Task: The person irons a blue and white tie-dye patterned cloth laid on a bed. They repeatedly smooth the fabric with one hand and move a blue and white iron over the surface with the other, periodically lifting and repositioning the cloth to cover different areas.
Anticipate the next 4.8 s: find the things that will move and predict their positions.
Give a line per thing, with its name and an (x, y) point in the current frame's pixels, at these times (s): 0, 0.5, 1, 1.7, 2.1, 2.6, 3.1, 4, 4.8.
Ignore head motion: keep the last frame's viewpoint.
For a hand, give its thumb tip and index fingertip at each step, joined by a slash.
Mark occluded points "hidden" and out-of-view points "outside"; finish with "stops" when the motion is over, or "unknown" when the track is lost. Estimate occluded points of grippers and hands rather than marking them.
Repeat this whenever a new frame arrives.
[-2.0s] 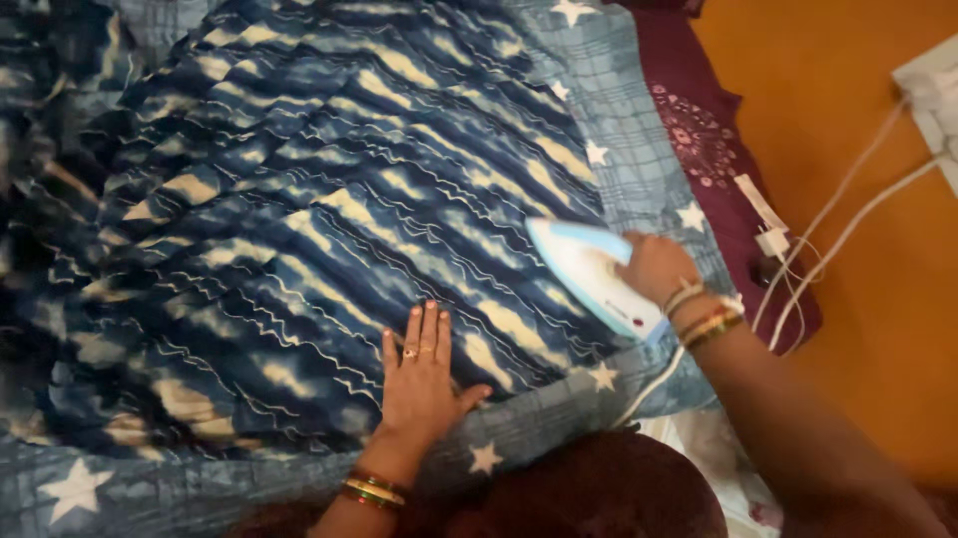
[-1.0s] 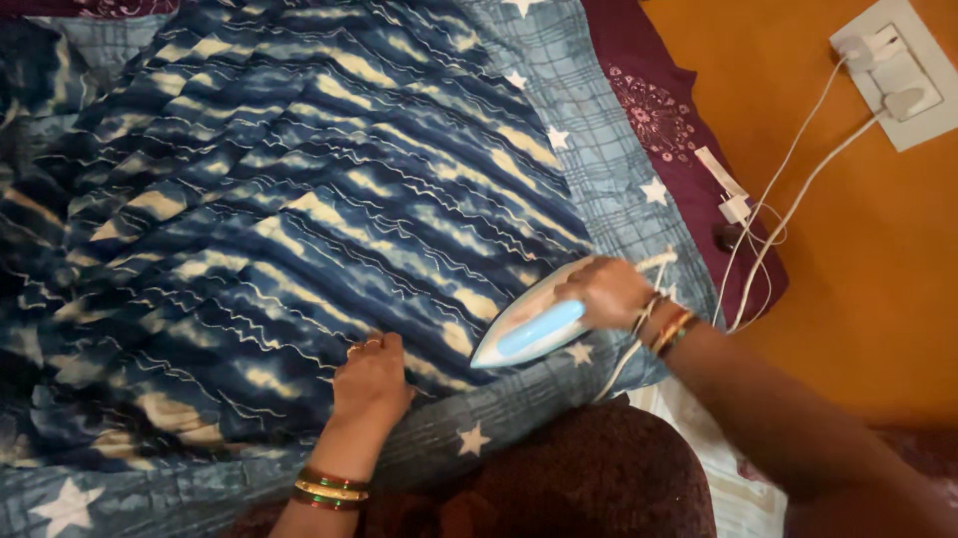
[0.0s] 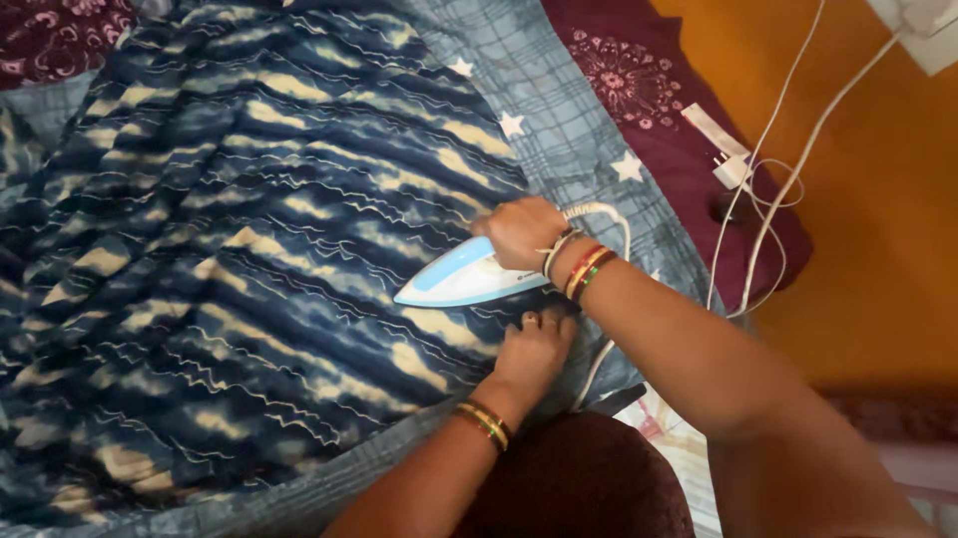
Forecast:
blue and white iron: (476, 273) (462, 271) (460, 272) (548, 312) (478, 377) (404, 326) (362, 207) (167, 282) (244, 229)
blue and white tie-dye cloth: (262, 254) (266, 255) (265, 271) (256, 272) (237, 274) (233, 278) (206, 270) (221, 260) (184, 278)
left hand: (558, 337)/(559, 324) (566, 321)/(565, 313) (568, 306)/(564, 302) (433, 431)/(436, 413) (349, 440)/(335, 432) (245, 409)/(203, 383) (177, 351)/(109, 338) (36, 286)/(18, 282) (138, 330)/(105, 312)
right hand: (495, 250)/(482, 238) (483, 239)/(469, 231) (488, 239)/(462, 229) (570, 303)/(565, 282) (517, 354)/(494, 341) (425, 304)/(415, 286) (378, 179)/(357, 166) (176, 241)/(168, 241) (251, 197)/(233, 188)

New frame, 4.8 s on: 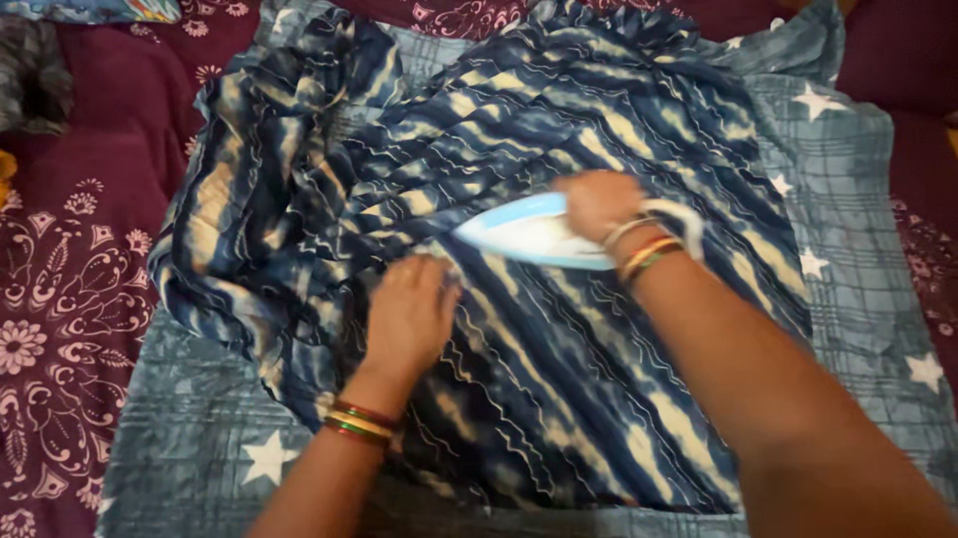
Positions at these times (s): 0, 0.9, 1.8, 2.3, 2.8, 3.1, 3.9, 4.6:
blue and white iron: (539, 232) (606, 395) (661, 448) (726, 322) (756, 266) (779, 445) (945, 383) (937, 380)
blue and white tie-dye cloth: (486, 254) (491, 253) (491, 253) (491, 253) (491, 253) (491, 253) (491, 253) (523, 262)
left hand: (450, 287)/(435, 258) (455, 324)/(426, 274) (511, 379)/(483, 325) (600, 430)/(584, 360) (612, 425)/(591, 356) (610, 434)/(592, 364) (608, 438)/(590, 368) (317, 319)/(245, 327)
right hand: (567, 209)/(550, 193) (661, 383)/(635, 365) (702, 437)/(686, 410) (777, 307)/(776, 296) (781, 243)/(808, 235) (824, 445)/(829, 415) (893, 389)/(927, 386) (777, 387)/(793, 399)

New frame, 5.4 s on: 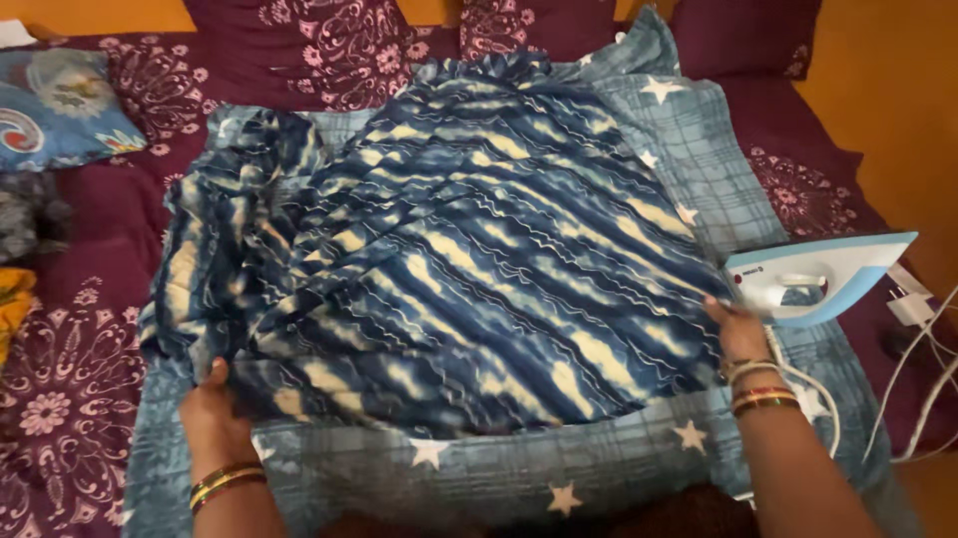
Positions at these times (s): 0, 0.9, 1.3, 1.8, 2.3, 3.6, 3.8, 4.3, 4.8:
blue and white tie-dye cloth: (442, 262) (469, 326) (469, 331) (427, 288) (423, 273) (411, 287) (409, 266) (425, 284) (464, 294)
left hand: (222, 357)/(224, 363) (240, 506)/(240, 503) (221, 479)/(181, 480) (300, 281)/(241, 249) (290, 238)/(265, 225) (318, 267)/(314, 256) (301, 279)/(285, 242) (378, 422)/(385, 369) (383, 439)/(381, 433)
right hand: (705, 298)/(709, 303) (793, 434)/(788, 453) (764, 424)/(796, 422) (616, 184)/(630, 183) (621, 167)/(652, 168) (609, 162)/(624, 143) (509, 285)/(519, 235) (713, 365)/(739, 357) (739, 360)/(747, 365)

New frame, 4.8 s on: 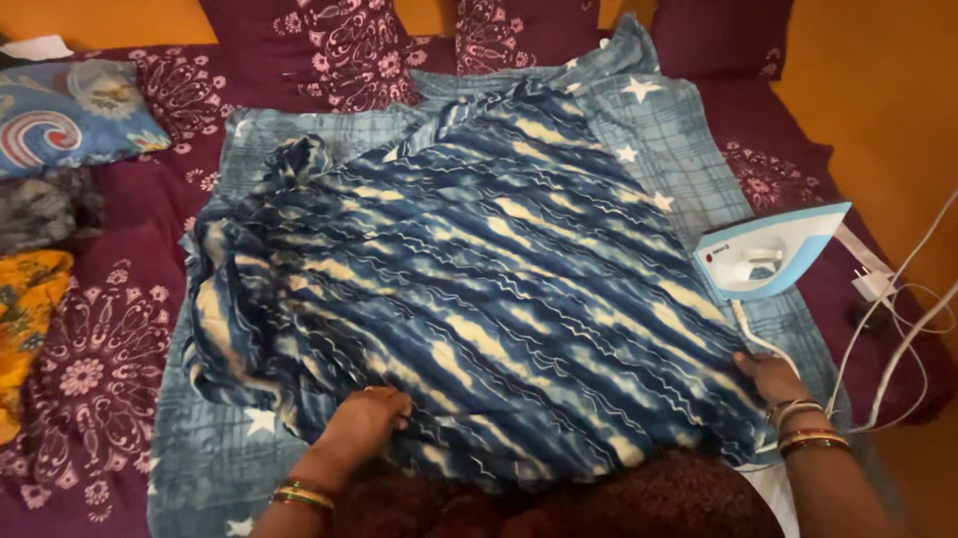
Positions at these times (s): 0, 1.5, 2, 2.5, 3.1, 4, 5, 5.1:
blue and white iron: (768, 251) (759, 237) (455, 310) (372, 257) (477, 347) (491, 253) (558, 173) (558, 169)
blue and white tie-dye cloth: (472, 291) (457, 277) (426, 267) (433, 262) (409, 262) (390, 236) stops
left hand: (401, 421)/(400, 415) (481, 400)/(470, 390) (307, 337)/(272, 320) (294, 331)/(282, 326) (322, 296)/(314, 278) (444, 301)/(399, 270) (490, 315)/(455, 273) (490, 312)/(453, 270)
right hand: (728, 349)/(738, 354) (739, 237)/(775, 222) (462, 289)/(445, 271) (366, 228)/(363, 227) (483, 322)/(463, 311) (490, 223)/(479, 212) (567, 149)/(563, 130) (565, 145)/(562, 128)

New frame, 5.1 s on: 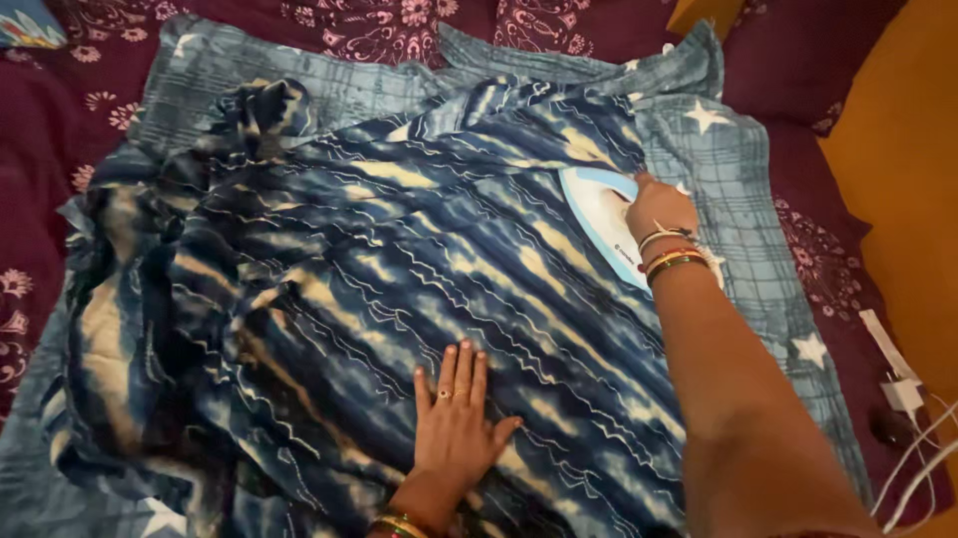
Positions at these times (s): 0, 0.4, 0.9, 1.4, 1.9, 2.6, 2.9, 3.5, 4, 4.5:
blue and white iron: (608, 221) (645, 410) (679, 289) (689, 255) (714, 400) (666, 225) (661, 327) (602, 269) (586, 259) (590, 448)
left hand: (519, 419)/(478, 347) (520, 419)/(480, 352) (517, 427)/(479, 355) (520, 421)/(482, 348) (532, 434)/(501, 363) (547, 464)/(526, 373) (547, 457)/(522, 370) (541, 439)/(500, 355) (538, 427)/(491, 349) (504, 421)/(479, 350)
right hand: (637, 204)/(636, 181) (682, 409)/(675, 373) (716, 276)/(720, 259) (722, 234)/(725, 219) (748, 397)/(747, 365) (692, 208)/(700, 184) (689, 318)/(686, 290) (634, 254)/(628, 231) (604, 241)/(611, 214) (645, 449)/(623, 419)

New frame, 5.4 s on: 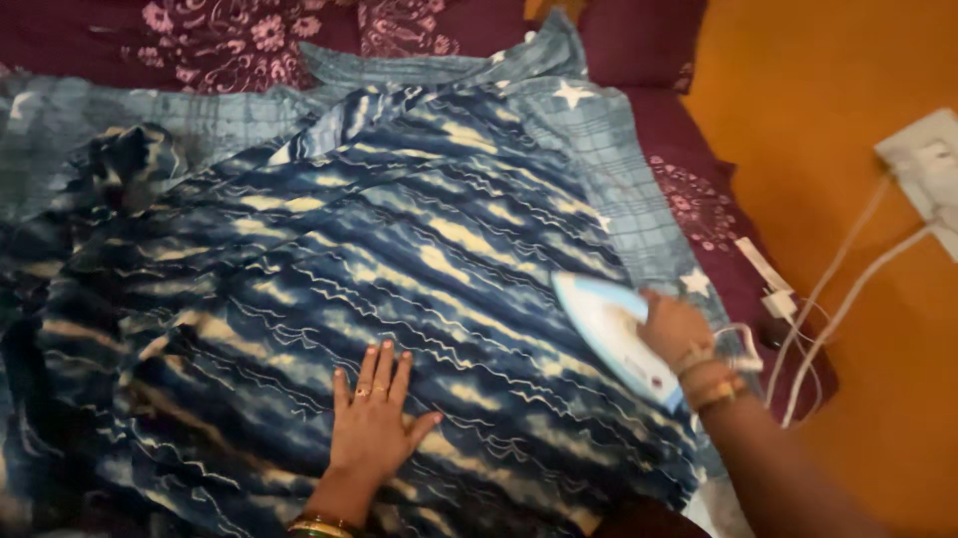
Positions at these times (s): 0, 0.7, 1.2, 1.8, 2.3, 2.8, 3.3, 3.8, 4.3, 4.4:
blue and white iron: (617, 335) (714, 282) (714, 299) stops
blue and white tie-dye cloth: (329, 314) (329, 314) (329, 314) (369, 321) (406, 339) (410, 388) (420, 384) (397, 392) (383, 379) (382, 374)
left hand: (439, 415)/(406, 346) (429, 418)/(399, 351) (410, 425)/(388, 365) (332, 436)/(329, 435) (364, 532)/(363, 524) outside (186, 437)/(140, 420) outside (179, 394)/(172, 357) (182, 370)/(165, 345)
right hand: (641, 321)/(641, 294) (697, 303)/(726, 285) (696, 326)/(735, 323) (616, 337)/(628, 341) (705, 395)/(691, 384) (689, 475)/(691, 482) (678, 399)/(692, 405) (669, 408)/(687, 407) (702, 367)/(742, 373) (704, 350)/(745, 349)

